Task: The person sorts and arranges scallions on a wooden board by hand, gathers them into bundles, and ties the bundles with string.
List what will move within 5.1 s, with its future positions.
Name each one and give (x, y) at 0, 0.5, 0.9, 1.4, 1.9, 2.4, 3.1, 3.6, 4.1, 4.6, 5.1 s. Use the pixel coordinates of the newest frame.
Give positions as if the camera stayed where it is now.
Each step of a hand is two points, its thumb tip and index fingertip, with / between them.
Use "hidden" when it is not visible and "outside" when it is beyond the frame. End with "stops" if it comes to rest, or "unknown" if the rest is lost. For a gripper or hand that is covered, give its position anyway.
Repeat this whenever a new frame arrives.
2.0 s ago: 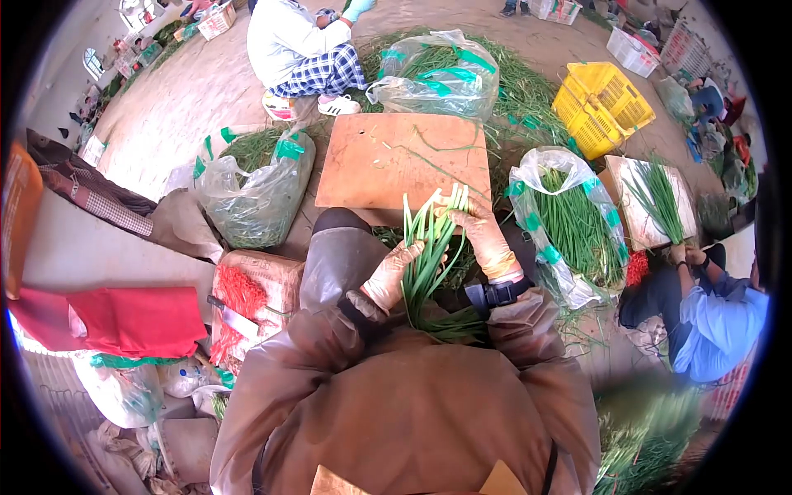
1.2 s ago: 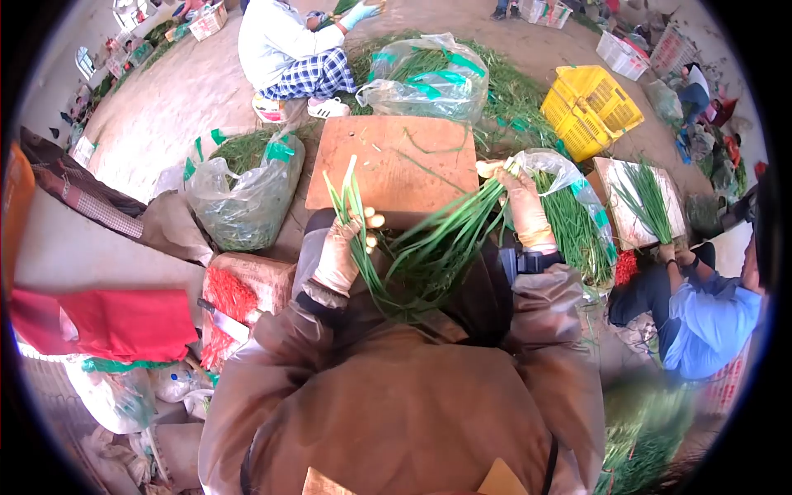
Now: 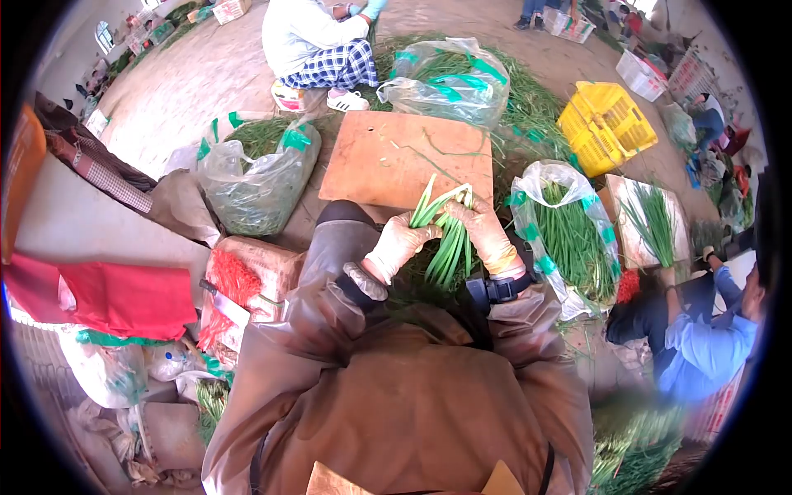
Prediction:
small scallion bunch: (448, 235) (464, 243) (528, 196) (433, 253) (402, 230) (341, 193) (372, 236) (368, 220) (385, 211) (365, 220) (450, 237)
left hand: (438, 228)/(438, 221) (444, 254)/(446, 233) (391, 236)/(393, 216) (457, 230)/(472, 223) (386, 173)/(396, 179) (241, 172)/(249, 161) (336, 184)/(344, 184) (351, 171)/(359, 174) (372, 168)/(375, 168) (344, 184)/(366, 183) (221, 285)/(225, 285)
right hand: (450, 200)/(443, 202) (467, 190)/(457, 194) (544, 146)/(536, 143) (438, 181)/(427, 164) (506, 152)/(490, 139) (527, 222)/(514, 218) (427, 212)/(423, 205) (396, 158)/(393, 159) (462, 147)/(454, 143) (367, 227)/(376, 185) (433, 214)/(427, 209)

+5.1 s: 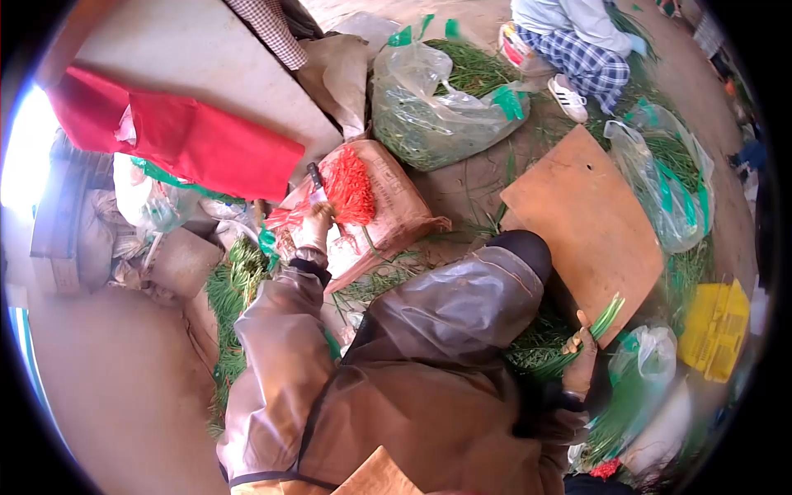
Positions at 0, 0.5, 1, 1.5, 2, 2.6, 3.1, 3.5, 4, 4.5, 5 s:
small scallion bunch: (572, 349) (572, 320) (569, 336) (581, 350) (603, 343) (608, 233) (607, 245) stops
thick scallion bunch: hidden hidden hidden hidden hidden hidden hidden hidden hidden (636, 383) (650, 394)
red string: hidden hidden hidden (575, 189) (592, 209) (623, 239) stops
left hand: (331, 200)/(336, 201) (365, 200)/(357, 187) (357, 167)/(357, 164) (616, 215)/(611, 209) (645, 259)/(649, 254) (621, 219)/(631, 202) (609, 228)/(615, 218) (611, 278)/(623, 275) (609, 312)/(621, 310) (604, 300)/(617, 302) (605, 305)/(617, 304)
right hand: (583, 326)/(581, 311) (566, 310)/(561, 299) (570, 317)/(567, 304) (586, 331)/(588, 319) (605, 331)/(606, 320) (617, 211)/(619, 212) (652, 371)/(651, 365) (627, 397)/(630, 397) (638, 355)/(639, 359) (643, 351)/(644, 352) (652, 387)/(656, 387)

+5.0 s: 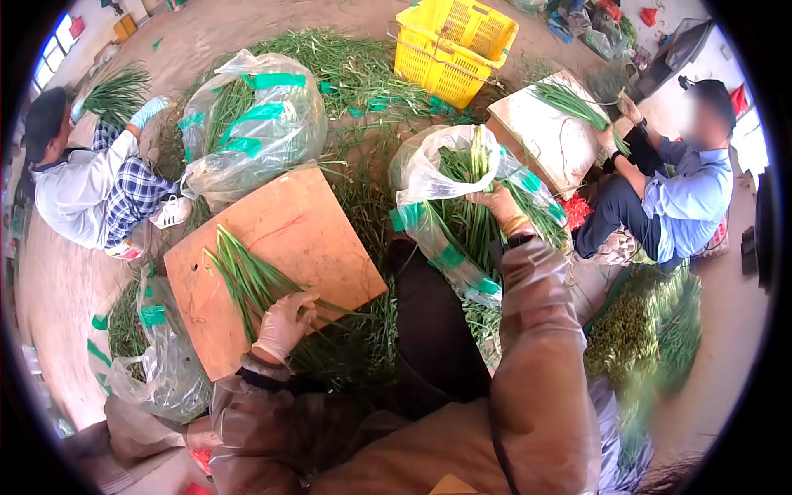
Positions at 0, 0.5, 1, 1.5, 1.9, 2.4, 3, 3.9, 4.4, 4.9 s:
thick scallion bunch: (480, 192) (487, 215) (462, 245) (452, 260) (446, 262) (436, 258) (420, 406) (304, 472) (371, 368) (344, 368)
left hand: (311, 312)/(313, 293) (395, 278)/(397, 260) (386, 191)/(379, 169) (420, 236)/(419, 226) (436, 240)/(435, 230) (435, 248)/(403, 221) (383, 422)/(346, 375) (209, 448)/(214, 429) (316, 321)/(349, 304) (324, 333)/(347, 320)
right hand: (468, 193)/(474, 178) (467, 229)/(485, 200) (439, 249)/(451, 213) (495, 253)/(501, 233) (480, 263)/(482, 262) (426, 272)/(435, 220) (390, 425)/(398, 393) (351, 475)/(323, 429) (357, 386)/(348, 329) (352, 396)/(356, 356)

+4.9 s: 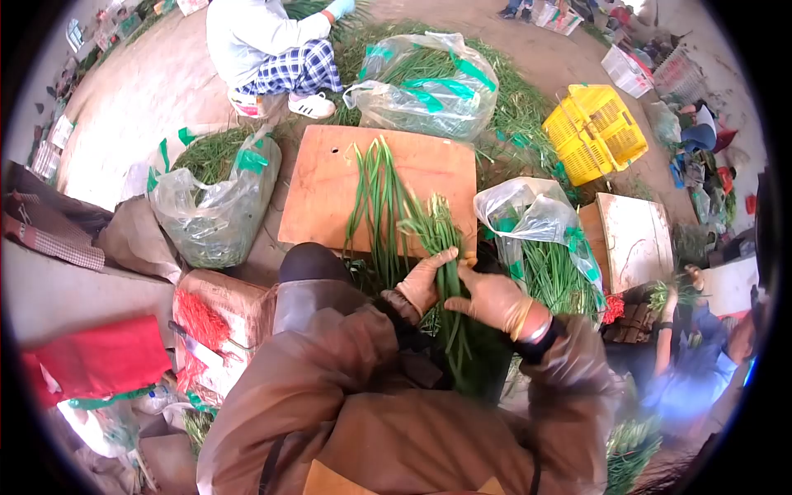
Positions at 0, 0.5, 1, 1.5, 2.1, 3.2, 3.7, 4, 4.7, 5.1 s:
thick scallion bunch: (448, 278) (380, 328) (351, 363) (335, 343) (308, 335) (357, 337) (321, 347) (295, 337) (312, 309) (369, 317)
left hand: (451, 246)/(466, 250) (371, 355)/(409, 327) (350, 399)/(374, 355) (341, 380)/(360, 337) (302, 362)/(316, 310) (362, 353)/(366, 336) (322, 369)/(343, 320) (295, 356)/(314, 313) (311, 332)/(335, 296) (362, 349)/(382, 322)
right hand: (451, 296)/(464, 273) (488, 276)/(476, 269) (515, 280)/(502, 278) (443, 317)/(434, 319) (591, 286)/(579, 282) (452, 330)/(447, 325) (506, 237)/(495, 232) (542, 253)/(532, 238) (472, 272)/(457, 271) (423, 270)/(410, 275)

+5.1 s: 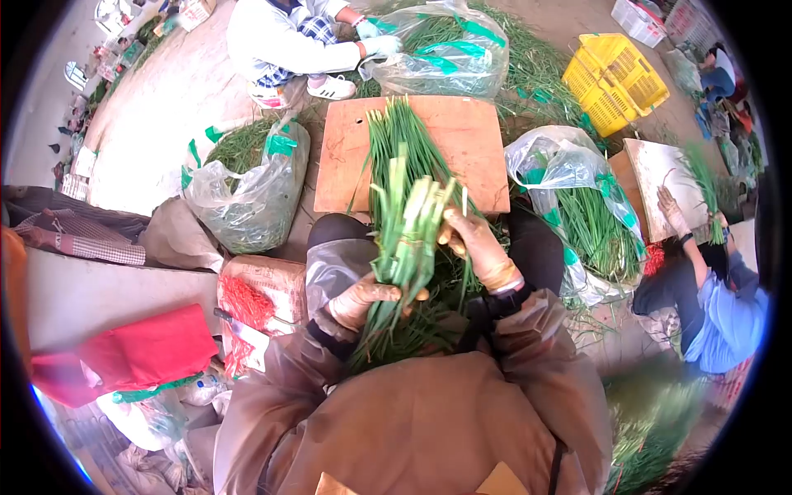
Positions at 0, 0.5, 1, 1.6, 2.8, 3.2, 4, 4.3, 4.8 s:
thick scallion bunch: (402, 260) (385, 282) (409, 283) (380, 282) (402, 288) (393, 287) (380, 286) (415, 296) (412, 291)
left hand: (396, 289)/(417, 265) (367, 292)/(397, 279) (396, 309)/(420, 287) (373, 305)/(391, 280) (399, 320)/(408, 292) (392, 316)/(401, 289) (384, 327)/(396, 300) (400, 326)/(416, 299) (394, 306)/(421, 288)
right hand: (451, 209)/(440, 217) (481, 210)/(472, 212) (454, 229)/(444, 226) (533, 214)/(520, 212) (474, 252)/(469, 258) (487, 237)/(480, 232) (535, 211)/(538, 204) (459, 239)/(447, 227) (449, 246)/(431, 247)

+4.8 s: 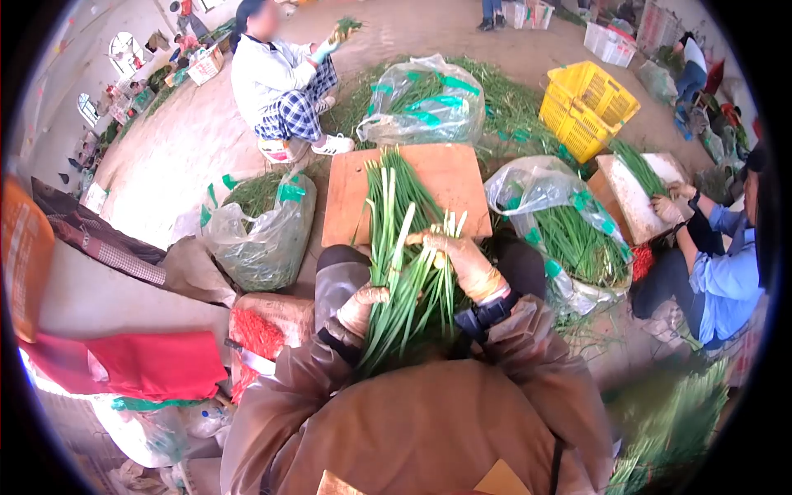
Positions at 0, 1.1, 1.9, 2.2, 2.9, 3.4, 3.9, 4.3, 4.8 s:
thick scallion bunch: (402, 278) (313, 288) (454, 261) (498, 271) (416, 277) (458, 257) (450, 256) (452, 253) (508, 269)
left hand: (388, 290)/(411, 281) (318, 297)/(335, 281) (408, 284)/(411, 278) (385, 268)/(395, 253) (415, 281)/(417, 256) (368, 274)/(362, 263) (415, 265)/(414, 252) (411, 265)/(413, 258) (416, 278)/(420, 270)
right hand: (426, 236)/(414, 242) (533, 192)/(521, 195) (511, 206)/(502, 205) (555, 205)/(543, 206) (437, 228)/(434, 228) (500, 191)/(497, 194) (475, 199)/(472, 200) (469, 218)/(463, 220) (575, 217)/(563, 220)

